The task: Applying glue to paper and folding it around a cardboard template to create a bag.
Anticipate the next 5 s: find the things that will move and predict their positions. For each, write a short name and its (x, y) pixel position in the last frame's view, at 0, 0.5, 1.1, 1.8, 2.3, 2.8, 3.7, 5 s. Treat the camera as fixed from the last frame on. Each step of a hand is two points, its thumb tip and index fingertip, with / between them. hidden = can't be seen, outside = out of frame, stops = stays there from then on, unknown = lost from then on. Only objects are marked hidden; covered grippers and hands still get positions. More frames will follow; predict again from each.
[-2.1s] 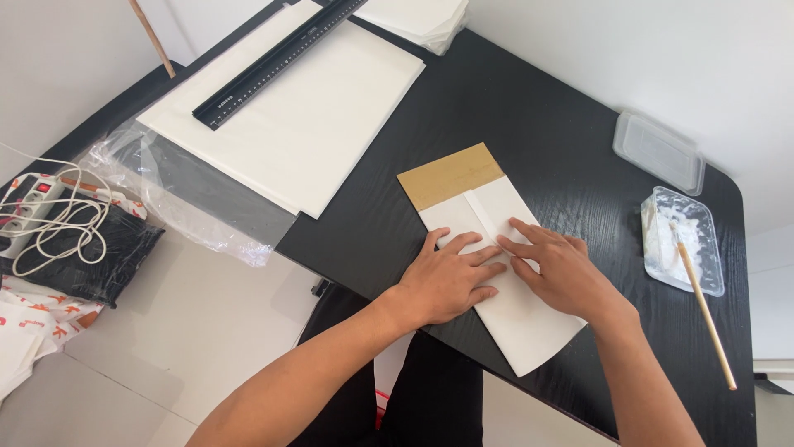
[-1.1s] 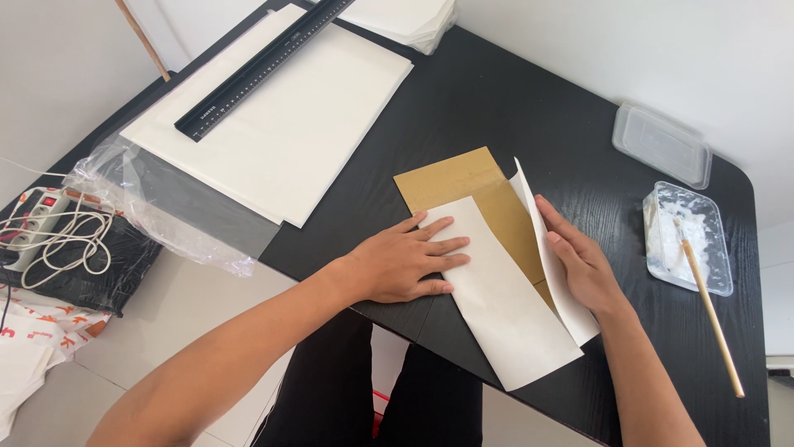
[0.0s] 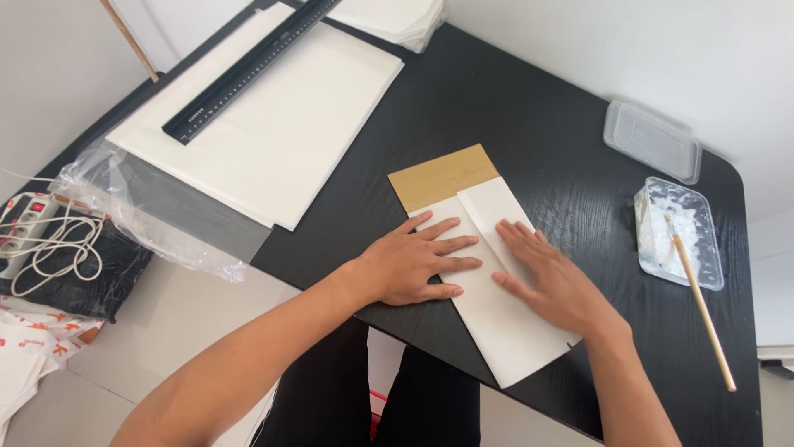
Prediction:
white folded paper sheet: (498, 278) (495, 277) (502, 273) (504, 275) (498, 270) (479, 265) (466, 270) (470, 272)
brown cardboard template: (445, 179) (445, 179) (445, 179) (454, 175) (483, 171) (475, 170) stops
left hand: (462, 293)/(481, 262) (465, 294)/(479, 261) (468, 296)/(484, 257) (478, 289)/(495, 256) (454, 260)/(474, 237) (446, 254)/(458, 228) (441, 251)/(467, 230) (447, 250)/(468, 230)
right hand: (488, 274)/(492, 231) (506, 285)/(491, 246) (543, 257)/(542, 244) (518, 276)/(520, 265) (528, 247)/(528, 222) (518, 239)/(522, 206) (483, 250)/(476, 227) (479, 235)/(476, 196)

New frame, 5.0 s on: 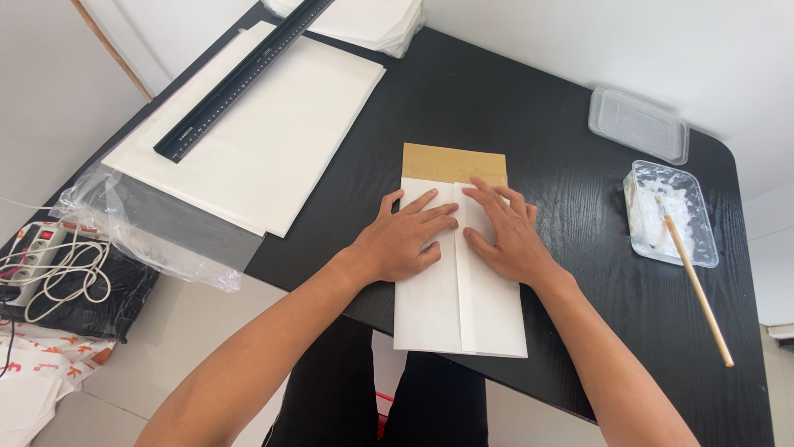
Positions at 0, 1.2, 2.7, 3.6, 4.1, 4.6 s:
brown cardboard template: (455, 166) (467, 171) (456, 195) (477, 190) (471, 188) (474, 181)
left hand: (435, 247)/(456, 227) (417, 170)/(407, 160) (393, 159)/(407, 169) (437, 194)/(432, 167) (448, 225)/(393, 255) (461, 238)/(453, 249)
right hand: (467, 230)/(461, 193) (523, 177)/(527, 164) (530, 175)/(523, 164) (539, 179)/(528, 164) (538, 183)/(524, 168) (535, 183)/(522, 167)

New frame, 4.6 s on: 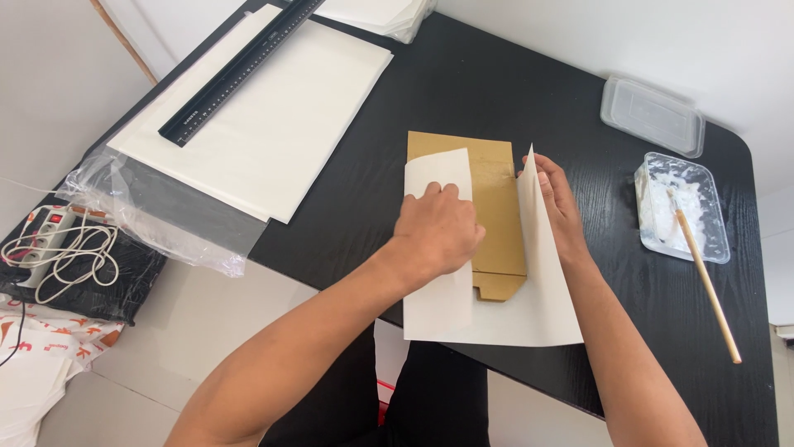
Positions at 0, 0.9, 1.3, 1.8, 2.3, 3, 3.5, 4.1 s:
brown cardboard template: (479, 168) (465, 160) (464, 159) (464, 159) (464, 159) (457, 160) stops
left hand: (464, 226)/(456, 237) (485, 243)/(478, 253) (480, 233)/(481, 232) (415, 272)/(426, 240) (453, 282)/(471, 249) (469, 298)/(485, 253) (469, 295)/(486, 250) (455, 291)/(475, 244)
right hand: (542, 171)/(529, 155) (534, 173)/(526, 154) (533, 174)/(525, 155) (537, 174)/(528, 155) (533, 176)/(523, 155) (479, 209)/(479, 188) (475, 217)/(464, 191) (462, 211)/(457, 178)

